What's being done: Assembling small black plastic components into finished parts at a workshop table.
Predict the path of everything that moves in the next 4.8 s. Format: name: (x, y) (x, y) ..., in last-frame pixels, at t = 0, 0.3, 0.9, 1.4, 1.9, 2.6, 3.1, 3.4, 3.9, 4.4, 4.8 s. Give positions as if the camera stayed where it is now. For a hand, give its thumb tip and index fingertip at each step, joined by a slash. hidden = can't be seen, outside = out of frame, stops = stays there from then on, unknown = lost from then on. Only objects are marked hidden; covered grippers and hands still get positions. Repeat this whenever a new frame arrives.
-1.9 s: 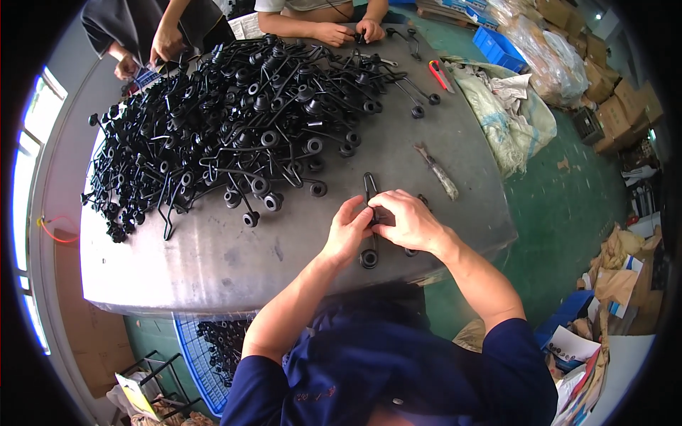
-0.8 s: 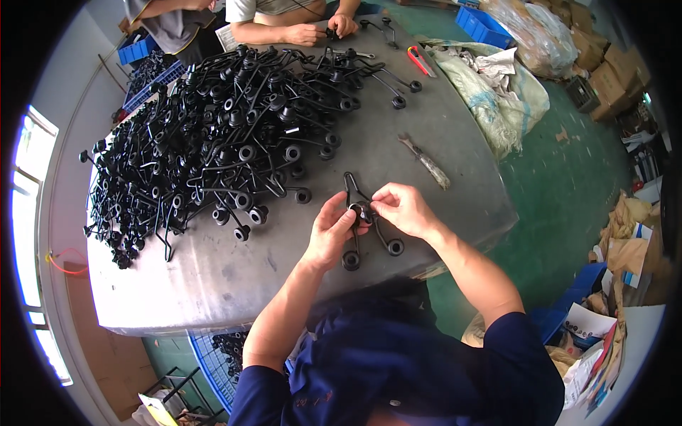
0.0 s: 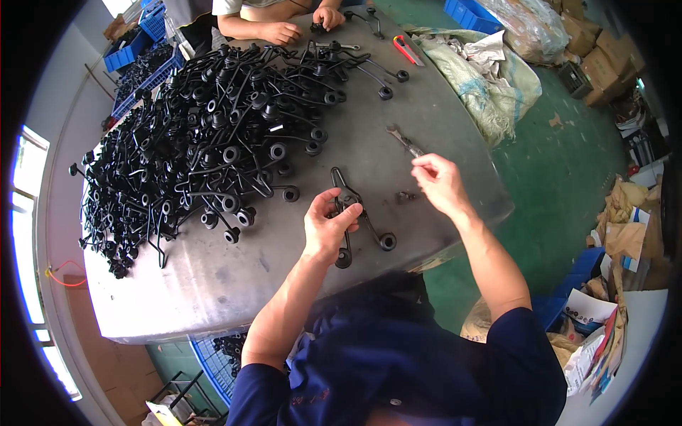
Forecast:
small black clamp plate: (405, 197) (409, 195) (358, 211) hidden hidden hidden hidden hidden hidden hidden hidden
left hand: (358, 207)/(340, 193) (355, 206)/(342, 193) (337, 191)/(343, 190) (353, 205)/(348, 191) (347, 210)/(348, 193) (350, 211)/(348, 193) (352, 211)/(349, 194) (353, 211)/(351, 193) (342, 199)/(352, 193) (338, 200)/(351, 197) (335, 199)/(345, 196)
right hand: (412, 171)/(410, 169) (408, 197)/(412, 187) (369, 214)/(368, 205) (363, 212)/(366, 210) (409, 193)/(411, 181) (364, 217)/(365, 214) (364, 218)/(365, 212) (364, 212)/(371, 213) (367, 202)/(375, 211) (362, 217)/(371, 221) (360, 214)/(366, 215)

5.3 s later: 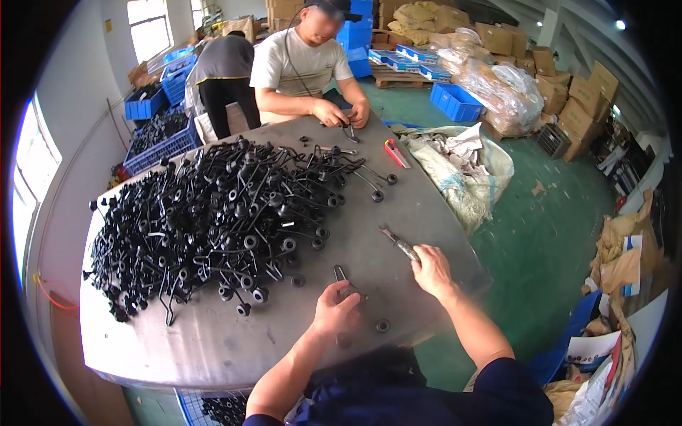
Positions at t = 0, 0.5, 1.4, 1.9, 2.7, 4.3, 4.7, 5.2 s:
black V-shaped wire frame with round ends: (355, 301) (323, 269) (317, 265) (361, 297) (165, 339) hidden hidden hidden
black V-shaped wire frame with round ends: (369, 176) (369, 176) (369, 176) (369, 176) (369, 176) (369, 176) (370, 175) (361, 230)
wrench with wrapped handle: (404, 246) (389, 235) (375, 290) (398, 273) (420, 255) (407, 245) stops
black ring clamp with bolt: (350, 295) (315, 266) (322, 274) (349, 314) (166, 345) hidden hidden hidden
left hand: (357, 295)/(347, 283) (323, 266)/(307, 248) (339, 278)/(323, 254) (370, 328)/(364, 287) (174, 351)/(147, 333) (215, 409)/(216, 409) (180, 375)/(174, 367) (223, 213)/(214, 198)
right hand: (413, 261)/(414, 249) (403, 258)/(397, 263) (394, 296)/(393, 285) (364, 305)/(368, 319) (437, 239)/(437, 248) (411, 223)/(416, 216) (373, 195)/(384, 173) (375, 247)/(377, 228)

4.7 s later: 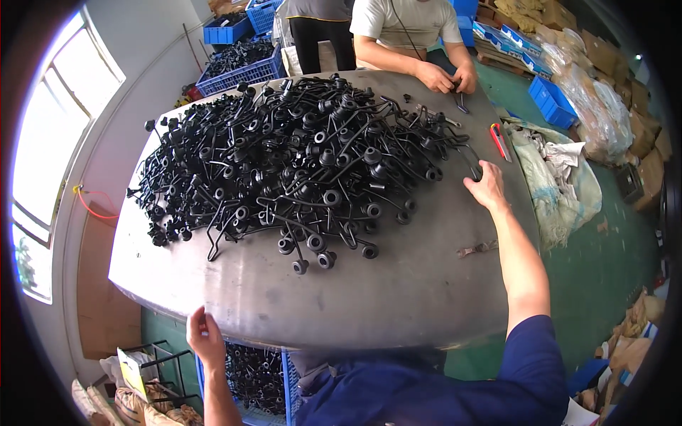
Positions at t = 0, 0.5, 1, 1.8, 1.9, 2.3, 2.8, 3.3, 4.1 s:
black V-shaped wire frame with round ends: (469, 158) (447, 217) (442, 239) (413, 260) (416, 262) stops
black ring clamp with bolt: hidden hidden hidden (342, 273) (350, 279) (400, 289) (445, 274) (440, 275) (430, 272)
black ring clamp with bolt: hidden hidden hidden (329, 285) (336, 289) (345, 281) stops
left hand: (207, 318)/(202, 309) (300, 158)/(293, 139) (319, 166)/(298, 149) (340, 288)/(338, 257) (357, 297)/(349, 263) (398, 311)/(390, 264) (444, 288)/(444, 261) (441, 276)/(435, 249) (430, 267)/(417, 242)
right hand: (465, 179)/(481, 160) (454, 237)/(462, 218) (452, 257)/(455, 251) (424, 280)/(425, 267) (427, 281)/(428, 268) (422, 285)/(418, 267) (445, 283)/(432, 282) (459, 272)/(452, 277) (449, 275)/(444, 273)

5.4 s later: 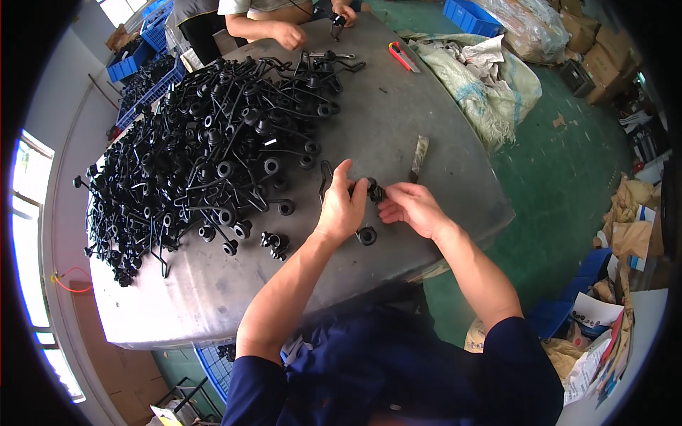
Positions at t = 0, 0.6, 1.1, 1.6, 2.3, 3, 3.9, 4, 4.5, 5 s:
black ring clamp with bolt: (372, 191) (374, 192) (375, 192) (366, 195) (369, 199) (320, 231) (333, 224) (330, 225) (349, 218) (339, 233)
small black clamp plate: hidden hidden hidden hidden hidden (363, 212) (393, 195) stops
left hand: (364, 184)/(347, 165) (366, 184)/(352, 165) (368, 184)/(352, 165) (358, 184)/(346, 167) (370, 195)/(358, 168) (322, 245)/(322, 217) (315, 226)/(317, 215) (316, 226)/(318, 217) (336, 220)/(335, 213) (333, 243)/(331, 231)
right hand: (388, 194)/(384, 190) (391, 197)/(385, 192) (391, 195)/(388, 186) (386, 191)/(381, 186) (375, 211)/(374, 185) (360, 228)/(357, 206) (332, 241)/(329, 217) (334, 239)/(332, 216) (342, 230)/(340, 208) (341, 243)/(334, 222)

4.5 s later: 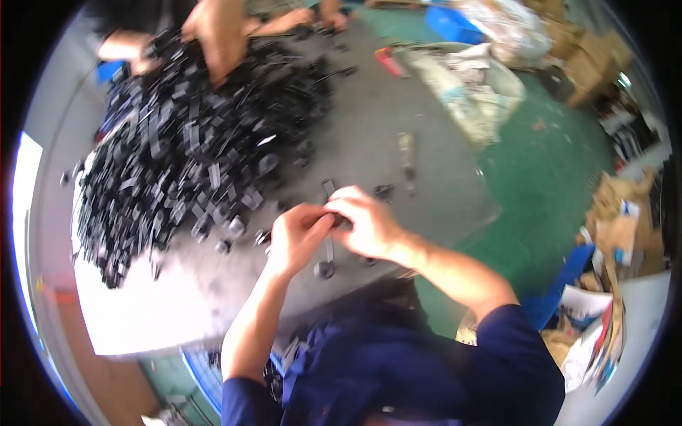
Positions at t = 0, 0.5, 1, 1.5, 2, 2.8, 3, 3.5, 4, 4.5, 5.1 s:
black V-shaped wire frame with round ends: (337, 229) (337, 229) (337, 229) (327, 232) (327, 231) (325, 234) (323, 229) (325, 235) (324, 232) (311, 238) (319, 232)
black ring clamp with bolt: (336, 218) (326, 234) (322, 234) (327, 225) (325, 227) (315, 228) (310, 226) (313, 225) (314, 223) (302, 234) (316, 226)
small black clamp plate: (384, 193) (384, 193) (384, 193) (384, 193) (372, 198) (371, 195) (371, 195) (366, 197) (360, 200) (315, 242) hidden
left hand: (323, 221)/(321, 215) (321, 245)/(317, 233) (317, 244)/(309, 219) (317, 224)/(310, 210) (320, 224)/(310, 208) (319, 229)/(299, 212) (320, 228)/(300, 211) (322, 226)/(310, 208) (324, 224)/(310, 207) (305, 223)/(301, 207) (303, 216)/(312, 205)
right hand: (329, 230)/(326, 209) (329, 244)/(321, 224) (330, 244)/(323, 224) (339, 225)/(333, 198) (374, 201)/(373, 193) (332, 228)/(333, 220) (331, 228)/(326, 214) (358, 212)/(354, 199) (354, 203)/(354, 198) (326, 258)/(321, 240) (386, 197)/(383, 184)

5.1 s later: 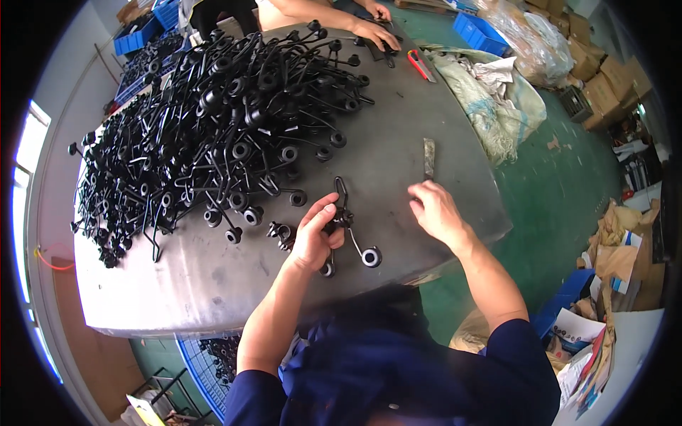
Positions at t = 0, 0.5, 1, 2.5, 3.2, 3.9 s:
left hand: (329, 207)/(338, 197) (342, 207)/(341, 195) (347, 212)/(342, 198) (348, 203)/(340, 190) (340, 193)/(338, 187) (341, 192)/(338, 187)
right hand: (414, 200)/(413, 187) (364, 220)/(361, 213) (362, 218)/(362, 214) (361, 196)/(359, 212) (354, 196)/(352, 205) (356, 202)/(355, 210)

